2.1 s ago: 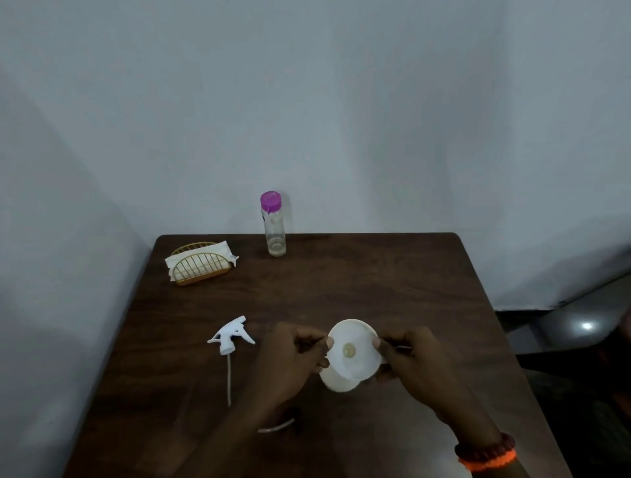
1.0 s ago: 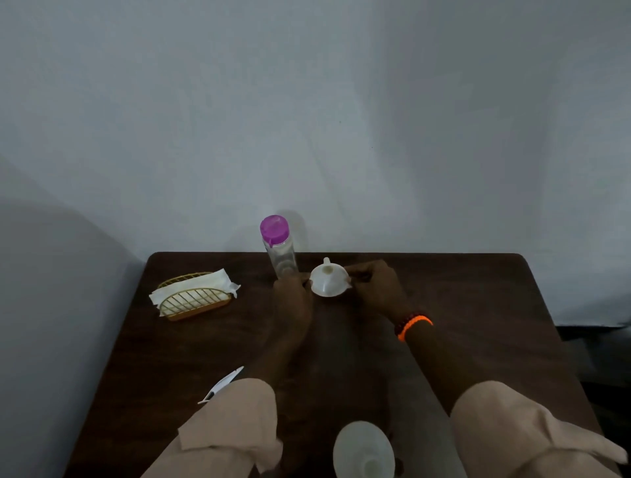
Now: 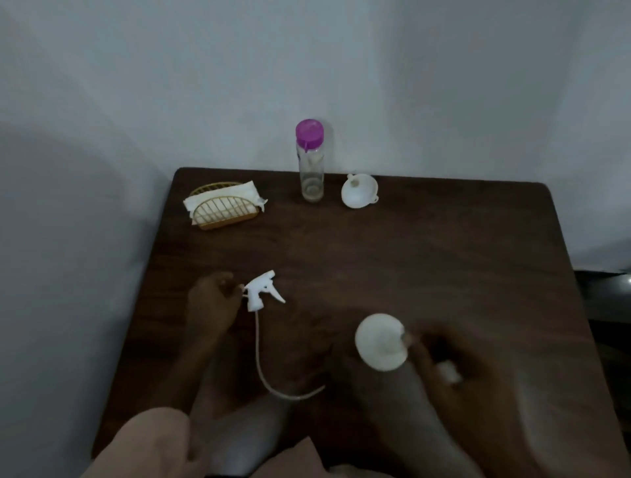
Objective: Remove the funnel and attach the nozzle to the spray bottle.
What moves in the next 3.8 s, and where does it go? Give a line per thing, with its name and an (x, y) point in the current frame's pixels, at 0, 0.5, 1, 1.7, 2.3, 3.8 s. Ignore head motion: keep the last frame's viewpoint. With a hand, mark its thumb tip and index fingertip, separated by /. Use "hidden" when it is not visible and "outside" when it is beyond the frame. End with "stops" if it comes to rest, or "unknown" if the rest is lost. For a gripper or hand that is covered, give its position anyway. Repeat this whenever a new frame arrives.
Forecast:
white trigger spray nozzle with tube: (260, 289) (259, 291) (251, 288) (273, 284) (419, 329) (403, 337)
left hand: (240, 290)/(232, 281) (256, 293)/(247, 287) (244, 291)/(245, 278) (269, 276)/(255, 264) (416, 333)/(410, 323) (404, 352)/(386, 309)
right hand: (403, 343)/(406, 349) (303, 420)/(297, 392) (359, 407)/(359, 374) (385, 364)/(393, 322) (391, 360)/(392, 330) (392, 354)/(390, 343)

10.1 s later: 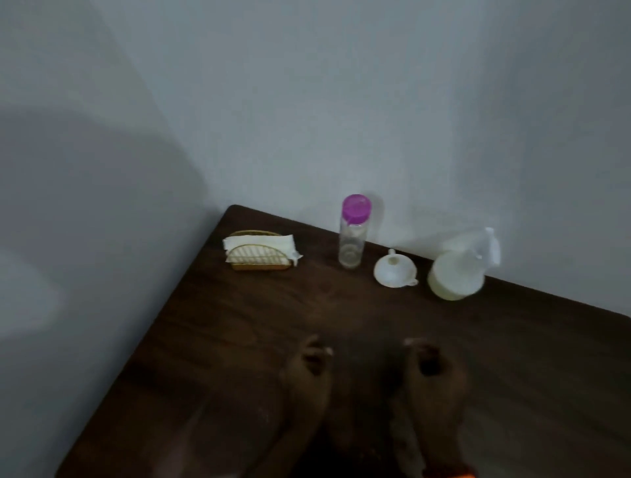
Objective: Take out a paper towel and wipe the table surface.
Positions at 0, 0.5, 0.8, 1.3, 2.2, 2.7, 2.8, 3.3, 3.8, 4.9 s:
white paper towel: hidden (257, 244) (257, 243) (255, 242) outside outside outside outside outside outside
left hand: (332, 353)/(325, 337) (224, 244)/(218, 239) (227, 242)/(227, 238) (217, 237)/(217, 228) (246, 472)/(255, 446) outside outside outside (98, 471)/(87, 450) (108, 454)/(104, 420)
right hand: (406, 345)/(406, 345) (293, 246)/(295, 234) (289, 241)/(290, 234) (292, 238)/(290, 229) outside outside outside outside outside outside/(217, 460)

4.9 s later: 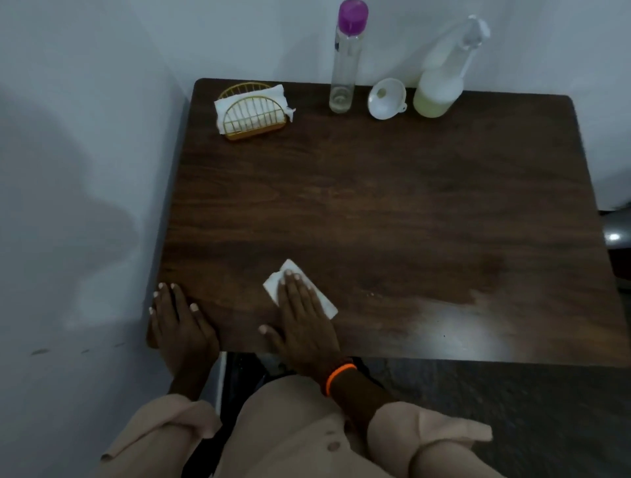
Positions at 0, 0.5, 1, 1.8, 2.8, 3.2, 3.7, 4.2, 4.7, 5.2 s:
white paper towel: (298, 289) (334, 300) (372, 311) (383, 326) (448, 236) (290, 226) (380, 227) (549, 308) (416, 246) (272, 326)

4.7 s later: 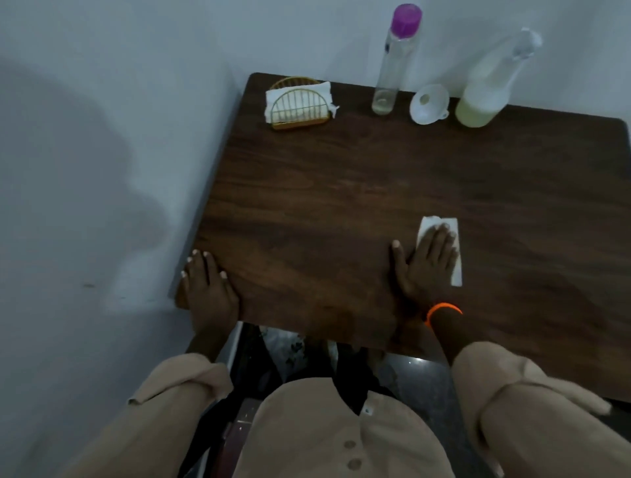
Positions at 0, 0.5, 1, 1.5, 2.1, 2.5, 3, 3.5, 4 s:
white paper towel: (441, 247) (289, 304) (411, 327) (451, 341) (461, 346) (453, 359) (438, 383) (517, 336) outside
left hand: (220, 276)/(206, 260) (220, 277)/(208, 262) (359, 338)/(373, 320) (420, 344)/(437, 329) (442, 353)/(447, 337) (428, 354)/(432, 355) (413, 376)/(423, 367) (538, 336)/(523, 354) outside/(628, 329)
right hand: (395, 246)/(434, 232) (256, 342)/(274, 296) (381, 364)/(389, 318) (464, 373)/(466, 338) (482, 369)/(472, 351) (470, 386)/(459, 365) (465, 400)/(453, 384) (517, 363)/(511, 342) outside

